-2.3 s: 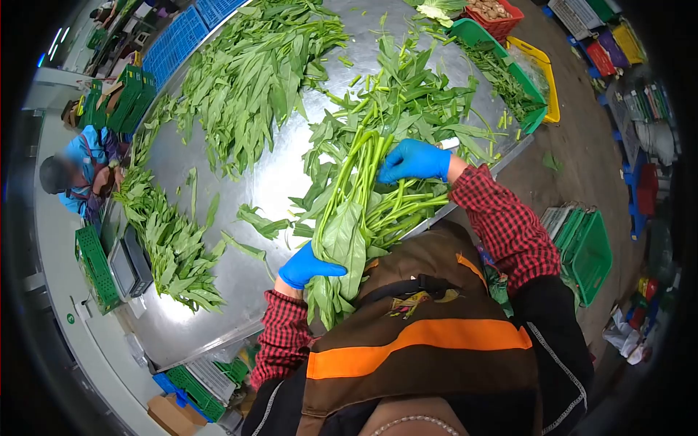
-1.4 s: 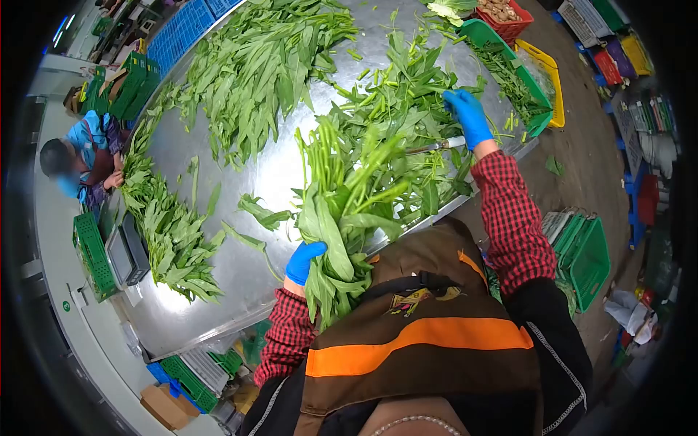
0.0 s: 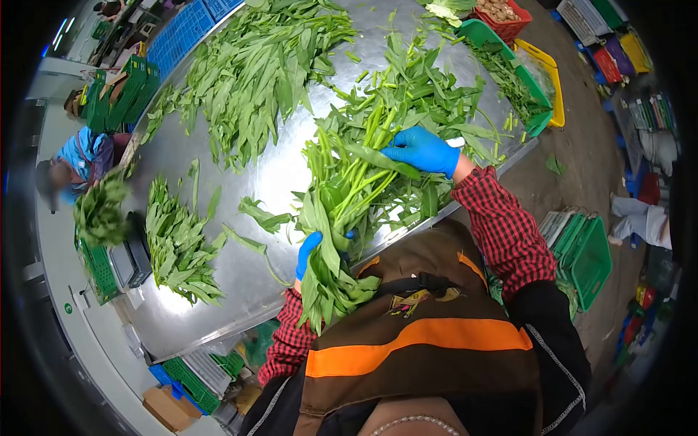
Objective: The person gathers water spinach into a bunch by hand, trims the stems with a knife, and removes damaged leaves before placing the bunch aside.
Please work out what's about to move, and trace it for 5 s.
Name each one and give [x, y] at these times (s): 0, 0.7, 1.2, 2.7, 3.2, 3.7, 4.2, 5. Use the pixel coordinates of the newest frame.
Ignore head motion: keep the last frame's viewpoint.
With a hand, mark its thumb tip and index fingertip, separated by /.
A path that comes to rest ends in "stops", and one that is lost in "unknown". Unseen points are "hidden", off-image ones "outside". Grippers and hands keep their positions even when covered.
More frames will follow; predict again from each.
bunch of water spinach: [340, 213] [333, 215] [339, 219] [337, 189] [331, 192] [345, 202] [325, 183] [331, 181]
left hand: [316, 234]/[338, 220] [299, 247]/[331, 225] [315, 266]/[323, 234] [294, 219]/[304, 181] [279, 217]/[296, 176] [295, 219]/[316, 182] [298, 219]/[291, 177] [311, 221]/[298, 183]
right hand: [386, 155]/[394, 156] [368, 172]/[369, 162] [407, 152]/[398, 152] [415, 132]/[414, 113] [406, 119]/[397, 117] [371, 163]/[356, 152] [416, 122]/[417, 107] [391, 187]/[387, 179]

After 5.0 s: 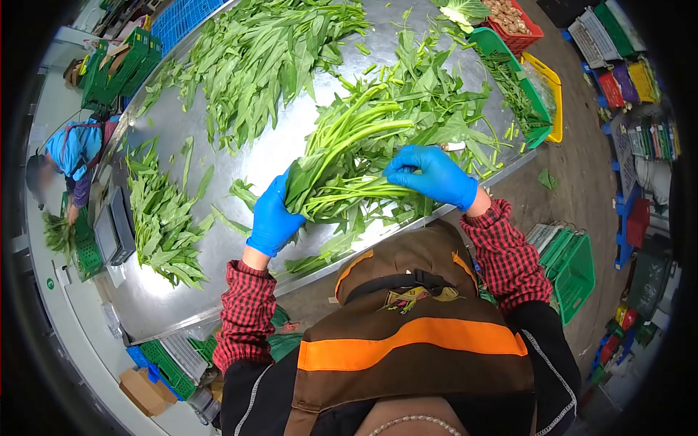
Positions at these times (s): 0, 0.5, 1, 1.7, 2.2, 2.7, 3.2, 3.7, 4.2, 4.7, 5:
bunch of water spinach: [333, 169] [334, 185] [354, 197] [347, 230] [343, 203] [422, 70] [332, 162] [325, 151] [154, 164] [183, 246] [173, 218]
left hand: [307, 208]/[297, 168] [324, 226]/[314, 188] [308, 226]/[327, 187] [311, 224]/[361, 219] [298, 178]/[333, 157] [354, 200]/[349, 163] [339, 198]/[357, 184] [302, 213]/[306, 205] [130, 212]/[122, 201] [136, 240]/[131, 232] [134, 211]/[126, 202]
right hand: [393, 181]/[390, 173] [429, 137]/[427, 131] [453, 109]/[449, 89] [393, 144]/[391, 122] [392, 273]/[376, 244] [402, 117]/[409, 103] [355, 252]/[353, 216] [351, 225]/[346, 208] [298, 225]/[301, 212] [269, 143]/[274, 140] [329, 41]/[331, 20]

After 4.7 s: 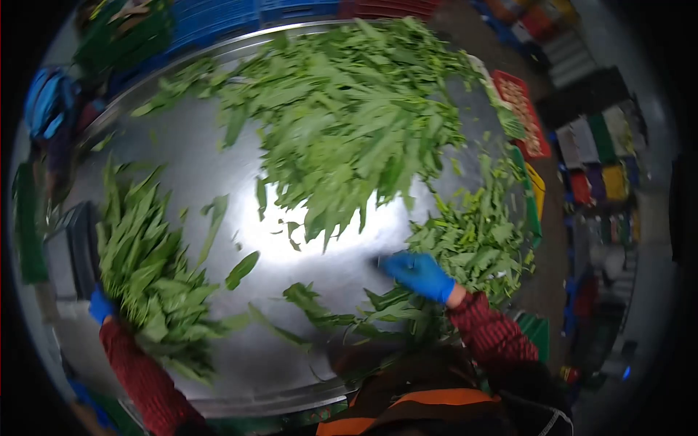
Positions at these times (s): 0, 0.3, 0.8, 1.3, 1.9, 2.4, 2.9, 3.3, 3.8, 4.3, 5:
bunch of water spinach: [153, 300] [155, 276] [152, 297] [152, 297] [152, 297] hidden hidden hidden hidden hidden hidden
bunch of water spinach: hidden hidden [394, 149] [394, 154] [473, 141] [400, 300] [438, 318] [445, 304] [460, 306] [483, 345] [477, 315]
knife with a pale handle: [500, 277] [500, 277] [500, 277] [500, 277] [500, 277] [500, 277] [499, 278] [520, 293] [511, 300] [551, 311] [581, 316]
left hand: [105, 295]/[97, 282] [123, 284]/[111, 266] [285, 325]/[279, 309] [162, 268]/[145, 264] [305, 303]/[297, 287] [452, 325]/[478, 284] [448, 312]/[438, 291] [462, 290]/[446, 276] [470, 296]/[455, 281] [502, 311]/[503, 313] [493, 312]/[478, 270]
right hand: [392, 270]/[387, 262] [441, 150]/[449, 128] [440, 137]/[433, 93] [437, 147]/[438, 121] [480, 171]/[467, 174] [434, 316]/[427, 289] [502, 280]/[501, 276] [507, 294]/[507, 284] [488, 297]/[489, 290] [513, 303]/[513, 291] [486, 307]/[472, 294]

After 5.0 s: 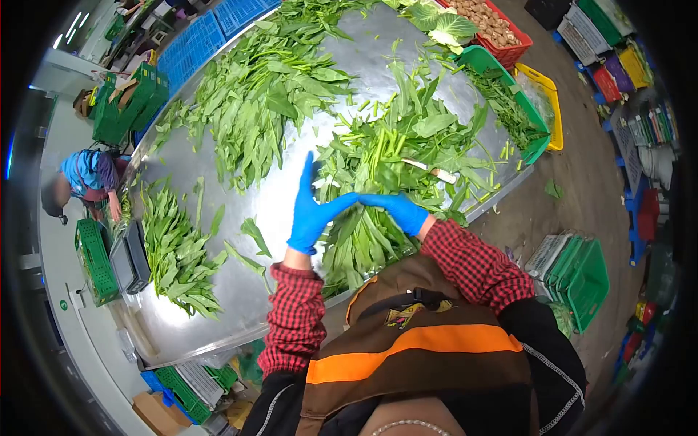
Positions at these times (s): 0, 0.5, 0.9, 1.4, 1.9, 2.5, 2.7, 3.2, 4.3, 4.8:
bunch of water spinach: [365, 213] [359, 210] [349, 217] [357, 221] [356, 225] [355, 224] [341, 217] [321, 216] [308, 233] [309, 234]
left hand: [354, 200]/[321, 161] [380, 236]/[374, 222] [363, 254]/[355, 230] [364, 266]/[357, 242] [359, 272]/[353, 247] [347, 259]/[345, 239] [313, 233]/[324, 216] [303, 214]/[320, 193] [281, 227]/[293, 210] [278, 225]/[292, 211]
right hand: [364, 200]/[357, 192] [375, 194]/[367, 188] [374, 203]/[377, 187] [369, 205]/[378, 195] [386, 206]/[391, 197] [385, 204]/[388, 194] [400, 183]/[402, 177] [354, 220]/[352, 204] [345, 203]/[341, 186] [351, 173]/[343, 174]

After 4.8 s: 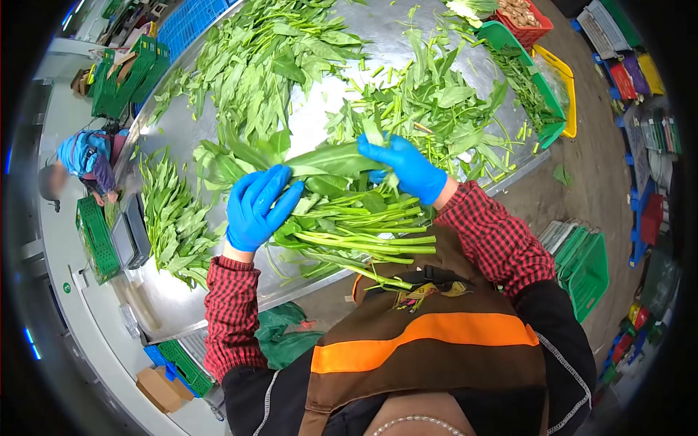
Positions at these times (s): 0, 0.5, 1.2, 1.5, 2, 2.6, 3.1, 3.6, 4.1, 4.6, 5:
bunch of water spinach: [316, 209] [316, 208] [315, 184] [292, 169] [310, 184] [324, 208] [323, 213] [333, 223] [334, 227] [322, 213] [326, 207]
left hand: [282, 199]/[298, 184] [284, 196]/[301, 179] [282, 196]/[286, 175] [278, 208]/[274, 184] [291, 228]/[288, 198] [298, 248]/[300, 219] [306, 263]/[306, 223] [310, 265]/[314, 230] [317, 264]/[318, 232] [307, 265]/[308, 221] [318, 262]/[316, 215]
right hand: [366, 143]/[356, 143] [347, 183]/[338, 157] [369, 180]/[361, 168] [416, 104]/[406, 108] [388, 128]/[378, 129] [358, 172]/[352, 154] [363, 139]/[358, 138] [365, 191]/[370, 181] [351, 203]/[350, 200] [416, 108]/[406, 111] [392, 119]/[388, 123]

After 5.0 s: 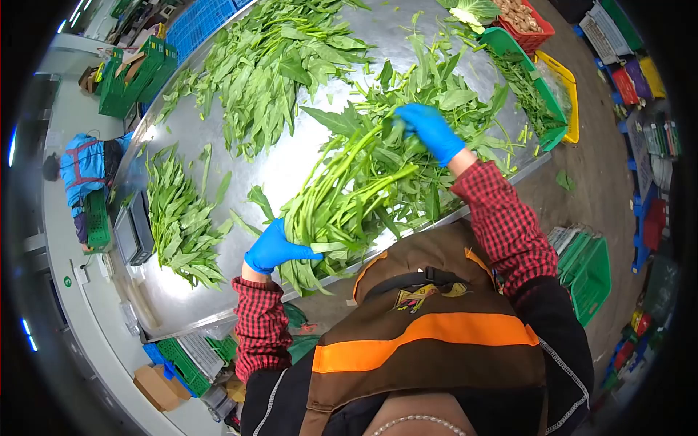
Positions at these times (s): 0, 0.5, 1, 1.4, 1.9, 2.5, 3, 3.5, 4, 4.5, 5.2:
bunch of water spinach: [329, 202] [322, 198] [330, 197] [339, 211] [276, 200] [301, 203] [258, 207] [303, 213] [345, 249] [331, 156] [351, 157]
left hand: [320, 256]/[319, 210] [313, 244]/[310, 203] [319, 233]/[320, 197] [318, 239]/[326, 204] [262, 246]/[270, 208] [306, 240]/[296, 197] [260, 266]/[249, 215] [294, 266]/[292, 212] [305, 301]/[329, 252] [274, 166]/[247, 137] [352, 189]/[348, 198]
right hand: [394, 119]/[390, 123] [384, 143]/[383, 146] [365, 174]/[369, 181] [370, 186]/[384, 193] [422, 170]/[414, 160] [347, 176]/[368, 185] [400, 182]/[395, 191] [358, 171]/[364, 159] [356, 214]/[340, 191] [385, 211]/[375, 206] [371, 208]/[364, 197]

